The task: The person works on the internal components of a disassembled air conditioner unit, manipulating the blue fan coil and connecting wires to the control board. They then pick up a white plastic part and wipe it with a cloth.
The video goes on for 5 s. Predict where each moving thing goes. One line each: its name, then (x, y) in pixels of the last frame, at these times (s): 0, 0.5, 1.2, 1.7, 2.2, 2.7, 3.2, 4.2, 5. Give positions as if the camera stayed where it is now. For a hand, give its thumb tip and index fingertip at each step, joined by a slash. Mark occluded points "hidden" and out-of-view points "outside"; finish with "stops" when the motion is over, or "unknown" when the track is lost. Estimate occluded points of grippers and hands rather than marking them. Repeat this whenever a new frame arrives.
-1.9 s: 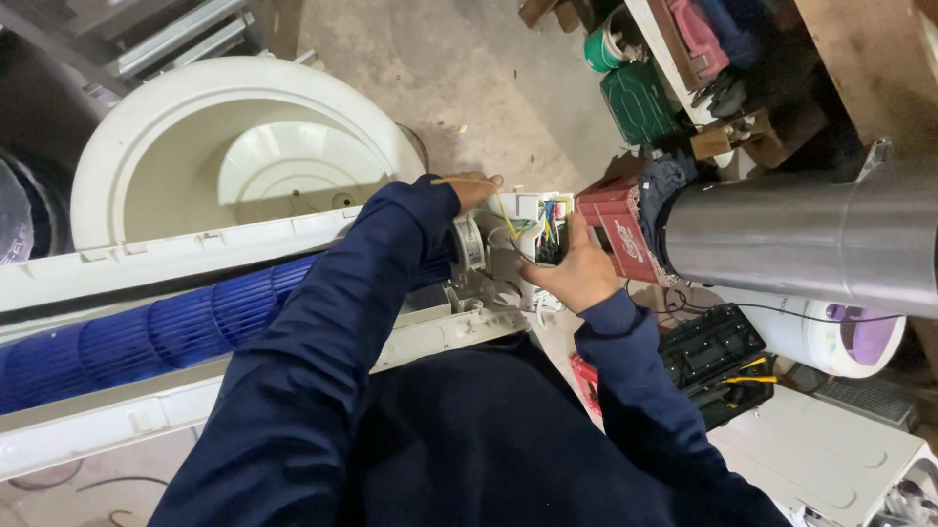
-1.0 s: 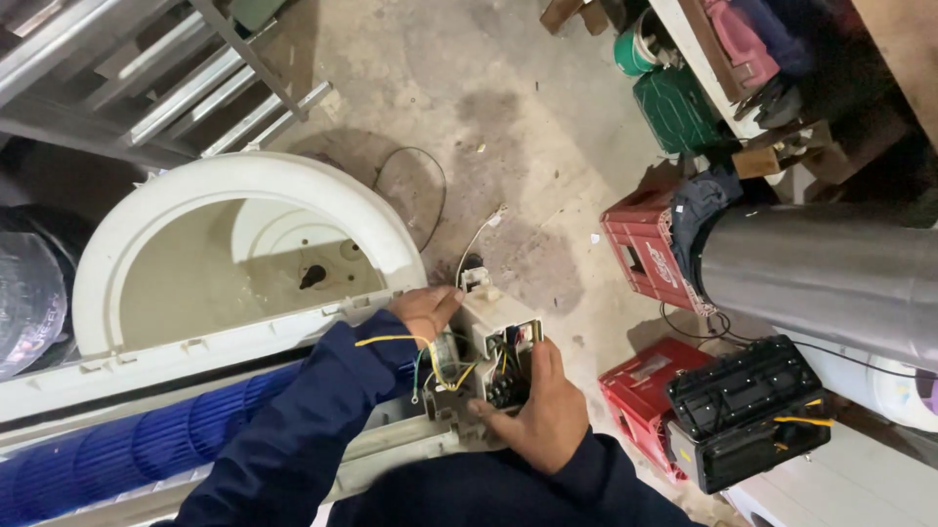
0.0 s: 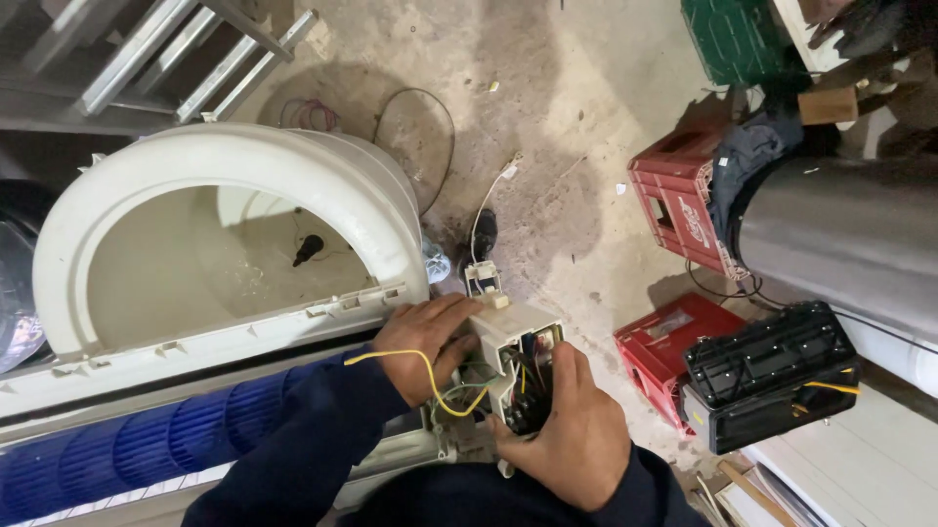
white air conditioner chassis: (220, 410) (210, 416) (219, 398) (175, 466) (213, 512) (250, 501) (246, 525) outside (210, 488)
blue cylindrical blower fan: (169, 436) (169, 454) (179, 446) (141, 490) (200, 462) (264, 418) (211, 437) (173, 455) (185, 429)
white wired control box: (519, 366) (511, 367) (512, 350) (478, 376) (517, 373) (527, 389) (541, 410) (524, 428) (526, 379)
left hand: (469, 346)/(476, 300) (475, 359)/(455, 292) (471, 356)/(461, 293) (449, 345)/(434, 283) (358, 452)/(311, 374) (308, 481)/(283, 395) (304, 476)/(273, 403) (283, 469)/(263, 397) (258, 473)/(254, 393)
right hand: (493, 419)/(551, 336) (488, 416)/(557, 341) (494, 415)/(576, 336) (453, 409)/(524, 344) (533, 338)/(559, 284) (543, 409)/(559, 362) (540, 428)/(573, 390) (455, 409)/(477, 373) (452, 400)/(430, 354)

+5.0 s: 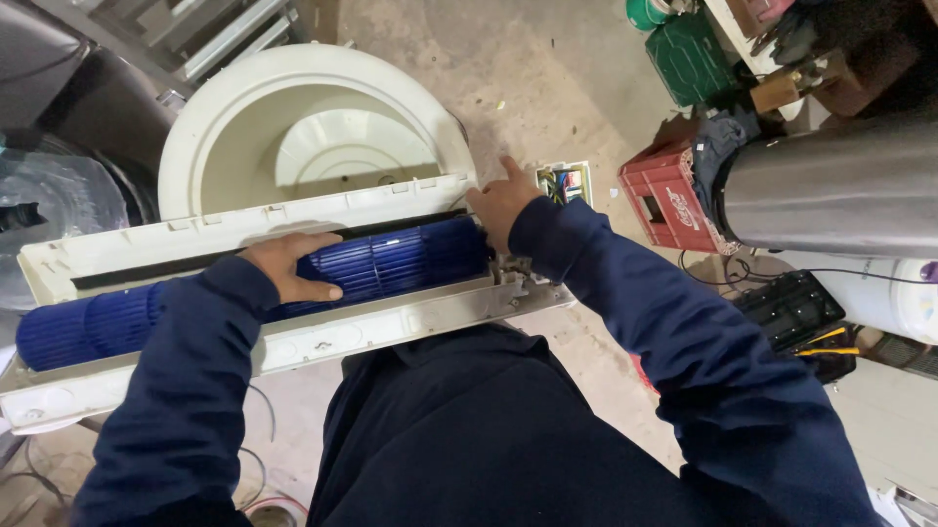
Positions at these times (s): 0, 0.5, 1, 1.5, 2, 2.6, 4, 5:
white air conditioner chassis: (293, 307) (295, 282) (357, 274) (396, 278) (451, 302) (497, 328) (524, 363) (495, 434)
blue cylindrical blower fan: (264, 285) (279, 281) (305, 281) (346, 279) (381, 292) (422, 312) (393, 348) (393, 348)
white wired control box: (561, 190) (558, 222) (569, 220) (583, 235) stops
white power cord with plug: hidden hidden hidden hidden (553, 307) (598, 310) (600, 314) (816, 219)
left hand: (334, 301)/(331, 243) (487, 266)/(481, 227) (499, 270)/(492, 226) (525, 273)/(516, 243) (551, 293)/(536, 261) (566, 325)/(558, 292) (600, 330)/(605, 318) (593, 332)/(572, 309)
right hand: (498, 240)/(479, 201) (571, 269)/(586, 247) (566, 266)/(569, 236) (609, 247)/(600, 237) (580, 323)/(579, 292) (623, 326)/(612, 295) (619, 332)/(599, 308) (856, 306)/(830, 309)

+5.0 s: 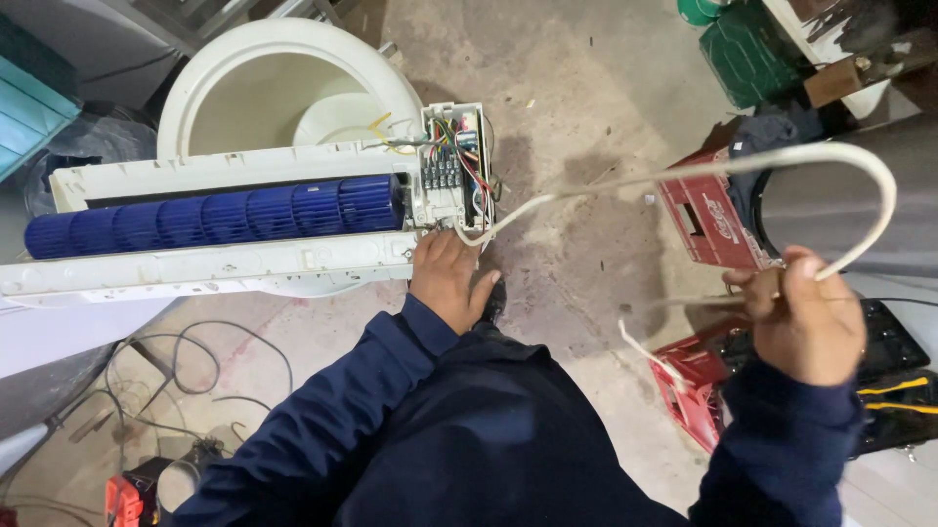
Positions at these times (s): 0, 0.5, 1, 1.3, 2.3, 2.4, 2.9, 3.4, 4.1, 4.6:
white power cord with plug: (762, 160) (484, 172) (190, 154) (140, 88) (336, 55) (328, 51) (327, 88) (326, 96) (379, 103) (371, 119)
left hand: (498, 274)/(480, 248) (508, 465)/(553, 397) outside/(60, 145) (315, 218)/(314, 220) (430, 199)/(432, 186) (431, 197)/(432, 184) (426, 204)/(425, 191) (426, 201)/(426, 193) (431, 182)/(434, 176) (448, 207)/(447, 191)
right hand: (809, 270)/(780, 274) outside/(649, 21) (424, 375)/(410, 317) (490, 277)/(490, 243) (500, 224)/(497, 186) (507, 216)/(521, 187) (510, 217)/(518, 193) (505, 205)/(521, 197) (503, 236)/(512, 173) (505, 242)/(517, 198)

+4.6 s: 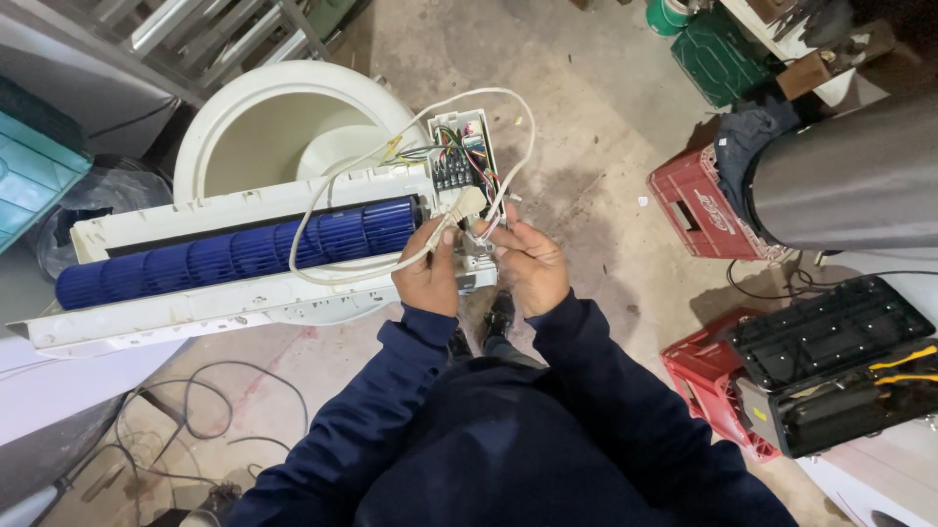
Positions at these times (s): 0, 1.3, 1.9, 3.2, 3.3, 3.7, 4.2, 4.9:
white power cord with plug: (366, 157) (360, 142) (358, 134) (371, 101) (373, 99) (507, 254) (541, 276) (488, 247)
left hand: (447, 232)/(444, 217) (441, 214)/(447, 216) (439, 251)/(426, 197) (441, 226)/(453, 196) (440, 226)/(452, 200) (434, 218)/(444, 197) (439, 216)/(450, 201) (440, 221)/(447, 207)
right hand: (503, 259)/(511, 217) (473, 252)/(469, 223) (450, 261)/(459, 230) (475, 271)/(472, 240) (489, 283)/(469, 237) (588, 399)/(585, 376) (652, 435)/(655, 425) (498, 279)/(524, 261)

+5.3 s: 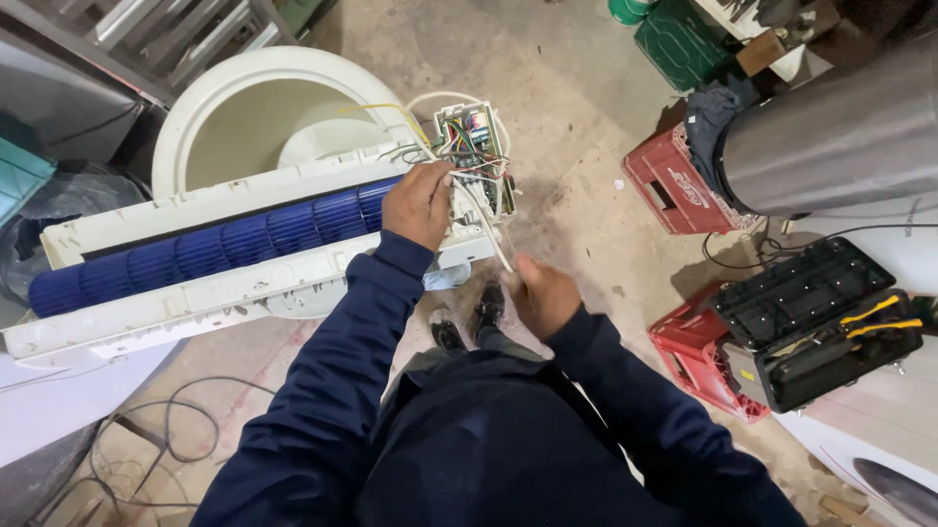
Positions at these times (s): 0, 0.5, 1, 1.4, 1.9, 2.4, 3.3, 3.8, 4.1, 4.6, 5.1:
white power cord with plug: (491, 234) (518, 272) (484, 273) (514, 258) (505, 249) (503, 237) (520, 261) (583, 265) (509, 285) stops
left hand: (449, 180)/(454, 169) (446, 169)/(450, 155) (447, 152)/(428, 97) (460, 162)/(441, 107) (495, 117)/(471, 102) (466, 179)/(497, 130) (458, 202)/(456, 194) (455, 197)/(453, 186) (458, 212)/(459, 174) (445, 210)/(450, 170) (395, 208)/(400, 188)
right hand: (509, 282)/(516, 274) (568, 381)/(555, 383) (520, 367)/(527, 371) (576, 328)/(578, 329) (550, 326)/(553, 324) (517, 312)/(527, 311) (565, 324)/(585, 335) (606, 369)/(621, 336) (537, 241)/(547, 217) (509, 219)/(513, 158) (459, 166)/(508, 117)

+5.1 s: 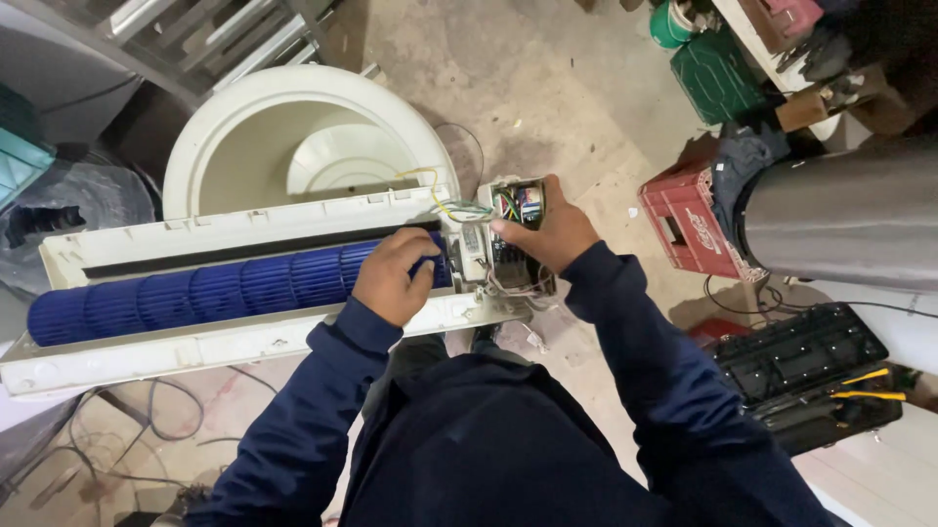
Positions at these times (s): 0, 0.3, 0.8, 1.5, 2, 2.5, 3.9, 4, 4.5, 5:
white air conditioner chassis: (271, 300) (267, 304) (270, 300) (264, 305) (252, 291) (248, 288) (259, 291) (259, 290) (263, 298) (267, 292)
white wired control box: (519, 234) (509, 222) (503, 215) (496, 220) (493, 213) (486, 202) (501, 224) (497, 223) (523, 214) (505, 233)
left hand: (429, 267)/(437, 247) (464, 280)/(466, 227) (473, 266)/(471, 223) (475, 276)/(477, 221) (468, 270)/(471, 222) (465, 273)/(471, 223) (469, 278)/(476, 225) (469, 279)/(475, 226) stops
right hand: (498, 226)/(554, 176) (485, 225)/(538, 181) (483, 216)/(551, 157) (487, 214)/(537, 164) (476, 208)/(538, 153) (476, 185)/(522, 141) (497, 205)/(519, 173) (496, 209)/(518, 174) (532, 162)/(560, 162) (496, 208)/(512, 175)

